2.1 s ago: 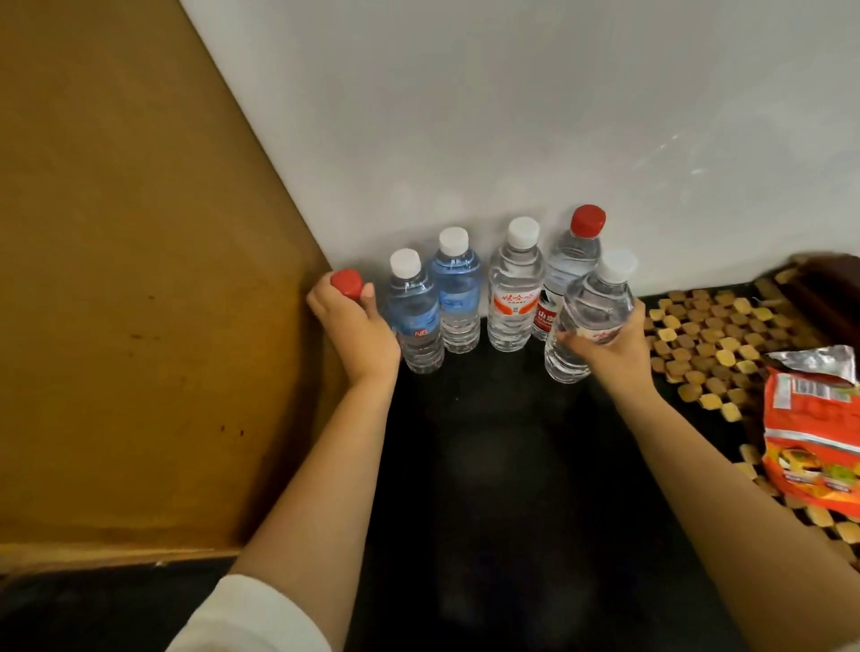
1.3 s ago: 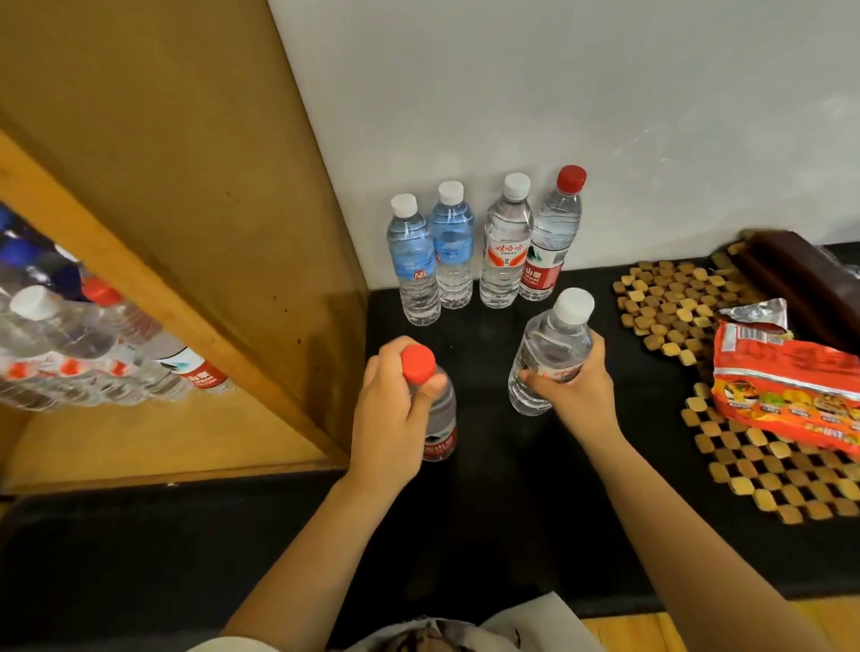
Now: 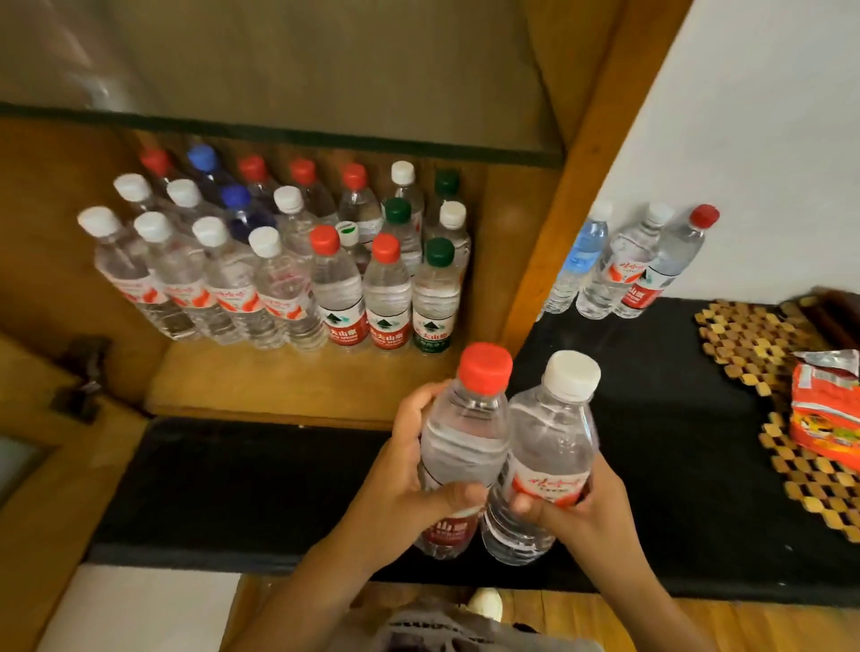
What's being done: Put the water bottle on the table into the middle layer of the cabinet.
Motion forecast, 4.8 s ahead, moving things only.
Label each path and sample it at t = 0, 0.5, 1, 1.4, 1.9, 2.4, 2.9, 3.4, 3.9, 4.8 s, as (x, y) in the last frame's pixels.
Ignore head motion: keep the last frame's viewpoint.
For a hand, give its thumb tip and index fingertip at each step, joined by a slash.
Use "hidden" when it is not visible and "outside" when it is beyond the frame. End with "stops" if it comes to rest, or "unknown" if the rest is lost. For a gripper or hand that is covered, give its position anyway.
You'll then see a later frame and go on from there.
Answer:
red-capped Nongfu Spring water bottle: (464, 454) hidden hidden outside outside outside outside outside outside outside
white-capped Wahaha water bottle: (542, 461) (131, 40) outside outside outside outside outside outside outside outside
left hand: (495, 482)/(464, 377) outside unknown
right hand: (502, 506)/(524, 425) (138, 168)/(277, 80) outside outside outside outside outside outside outside (546, 289)/(523, 269)

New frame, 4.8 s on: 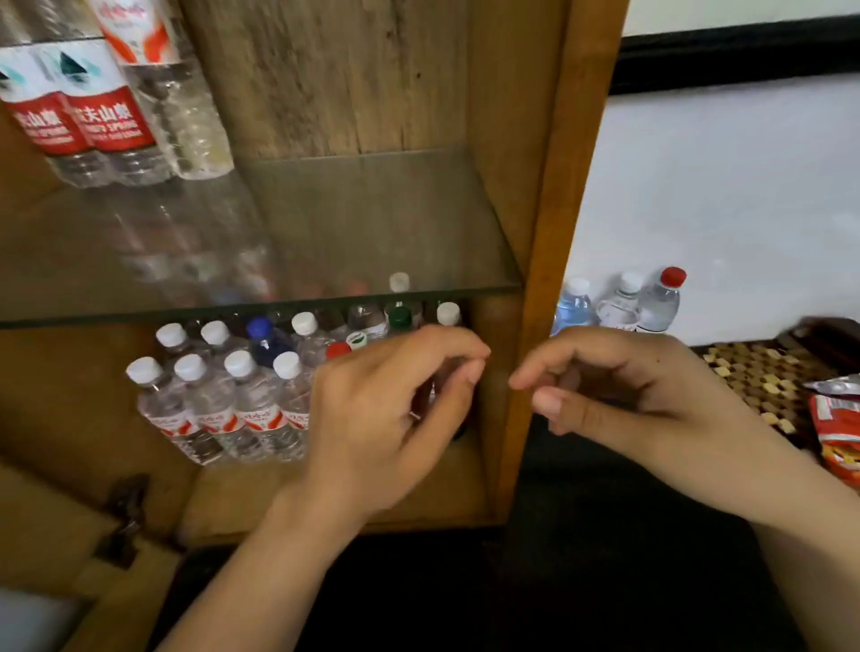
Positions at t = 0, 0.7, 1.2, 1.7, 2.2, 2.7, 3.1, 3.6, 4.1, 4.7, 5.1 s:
white-capped Wahaha water bottle: (619, 307) (619, 307) (625, 315) (623, 317) (651, 402) (637, 483) (552, 491) (174, 198) outside (222, 22) (224, 29)
red-capped Nongfu Spring water bottle: (658, 307) (658, 307) (663, 311) (667, 319) (704, 398) (703, 487) (651, 492) (298, 151) outside (299, 10) (303, 37)
left hand: (470, 355)/(480, 347) (608, 425)/(617, 408) (632, 345)/(601, 324) (639, 328)/(598, 318) (668, 430)/(616, 393) (660, 505)/(612, 455) (595, 517)/(541, 429) (222, 224)/(192, 111) outside outside/(188, 1) (255, 24)/outside
right hand: (524, 400)/(504, 386) (707, 428)/(701, 418) (644, 340)/(666, 316) (637, 347)/(654, 320) (670, 450)/(674, 399) (643, 521)/(669, 479) (617, 564)/(608, 460) (310, 368)/(368, 176) outside (249, 34)/(302, 4) (258, 64)/(317, 14)

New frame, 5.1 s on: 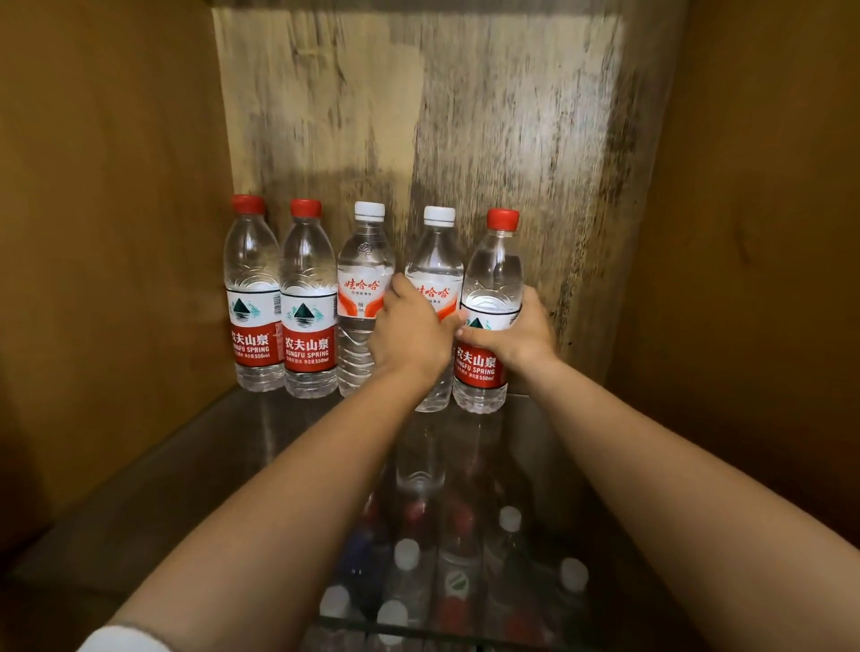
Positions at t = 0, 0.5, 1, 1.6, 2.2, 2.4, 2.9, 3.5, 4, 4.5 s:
blue-label water bottle: (678, 613) (678, 613) (678, 613) (678, 613) (678, 613) (678, 613) (678, 613) (661, 612) (661, 608) outside
blue-label water bottle: (707, 604) (707, 604) (707, 604) (707, 604) (707, 604) (707, 604) (707, 604) (692, 601) (686, 601) outside
left hand: (462, 305)/(402, 274) (438, 361)/(356, 268) (433, 354)/(350, 267) (423, 371)/(368, 274) (655, 508)/(631, 501) outside outside (700, 643)/(625, 595) (691, 628)/(635, 589) outside
right hand: (452, 329)/(499, 295) (470, 369)/(492, 325) (462, 367)/(492, 318) (458, 374)/(493, 322) (722, 605)/(732, 599) outside outside (698, 637)/(704, 583) (679, 628)/(687, 585) outside

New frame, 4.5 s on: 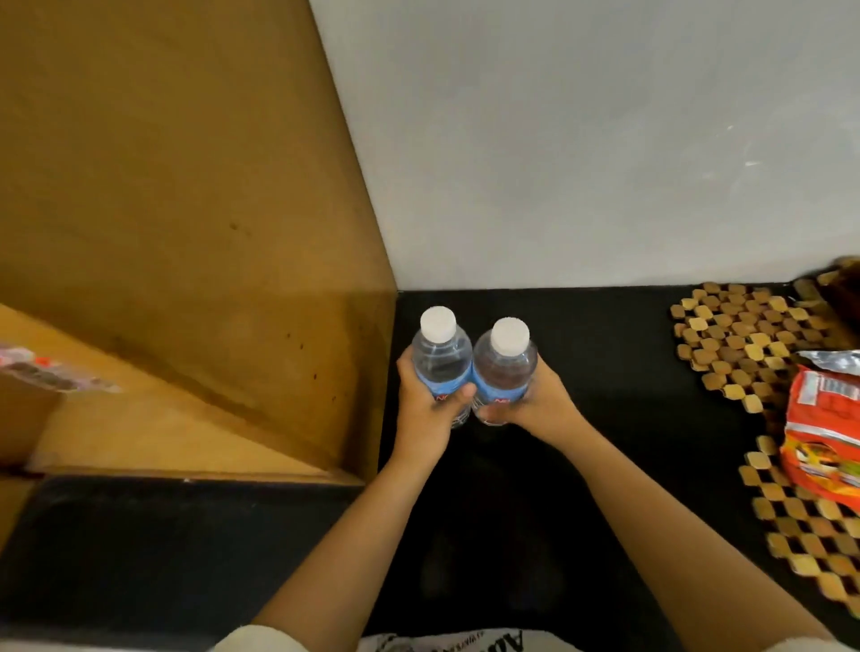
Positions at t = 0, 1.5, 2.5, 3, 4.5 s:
blue-label water bottle: (443, 367) hidden outside outside outside
blue-label water bottle: (501, 372) hidden outside outside outside

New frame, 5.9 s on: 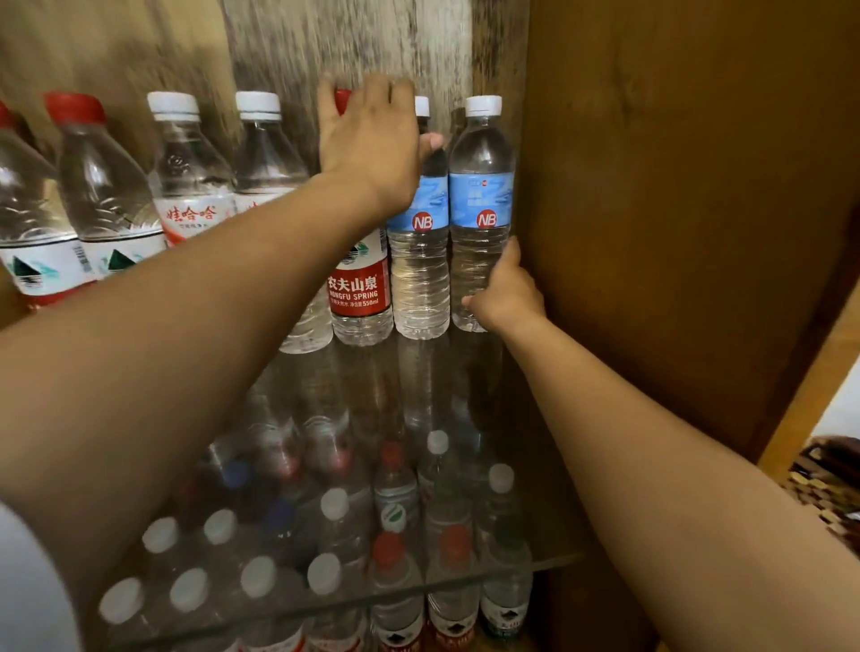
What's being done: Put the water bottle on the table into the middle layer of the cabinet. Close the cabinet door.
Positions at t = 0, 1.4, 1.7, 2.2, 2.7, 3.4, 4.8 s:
wooden cabinet door with glass panel: hidden hidden hidden hidden hidden outside (287, 470)

